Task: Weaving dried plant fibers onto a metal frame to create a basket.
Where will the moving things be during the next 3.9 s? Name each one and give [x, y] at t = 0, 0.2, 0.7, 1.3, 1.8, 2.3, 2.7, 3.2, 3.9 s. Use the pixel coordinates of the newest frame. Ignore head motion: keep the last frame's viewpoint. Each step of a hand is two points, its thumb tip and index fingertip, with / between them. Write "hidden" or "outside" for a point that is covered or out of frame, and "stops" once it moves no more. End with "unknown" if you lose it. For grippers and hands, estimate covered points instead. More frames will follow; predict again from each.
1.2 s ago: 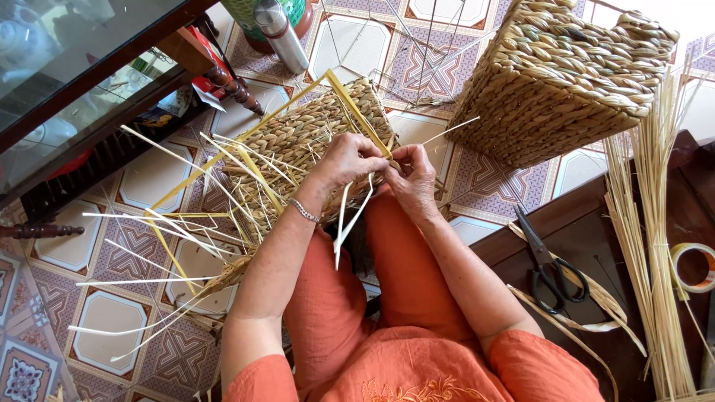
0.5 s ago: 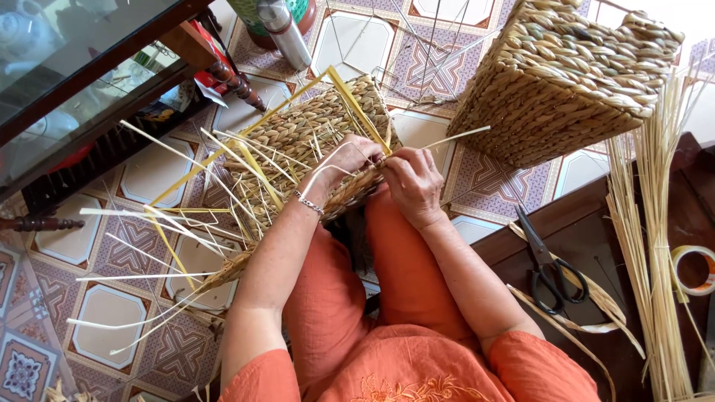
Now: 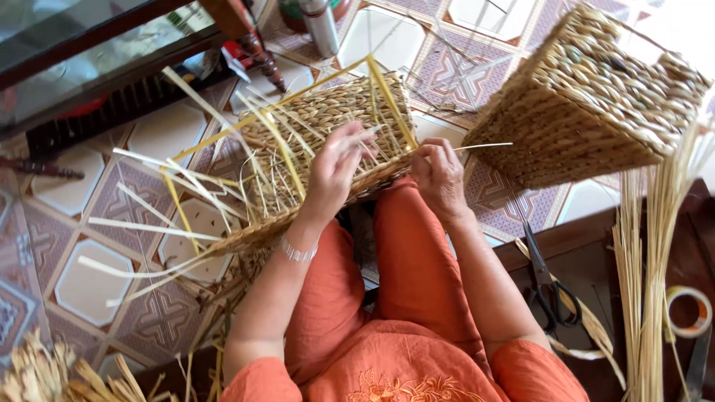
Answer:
partly woven basket on yellow metal frame: [296, 170] [294, 165] [281, 173] [281, 173] [288, 168] [340, 187] [350, 190] [342, 178] [339, 171]
left hand: [359, 151]/[364, 128] [309, 205]/[312, 197] [287, 212]/[281, 203] [212, 267]/[198, 266] [200, 249]/[210, 247] [266, 282]/[272, 278] [273, 289]/[279, 285] [268, 279]/[264, 261] [264, 265]/[266, 258]
right hand: [418, 155]/[421, 153] [408, 158]/[419, 153] [412, 149]/[412, 147] [411, 142]/[414, 144] [424, 122]/[426, 132] [475, 162]/[475, 167] [489, 169]/[491, 171] [487, 155]/[484, 155] [469, 140]/[469, 144]

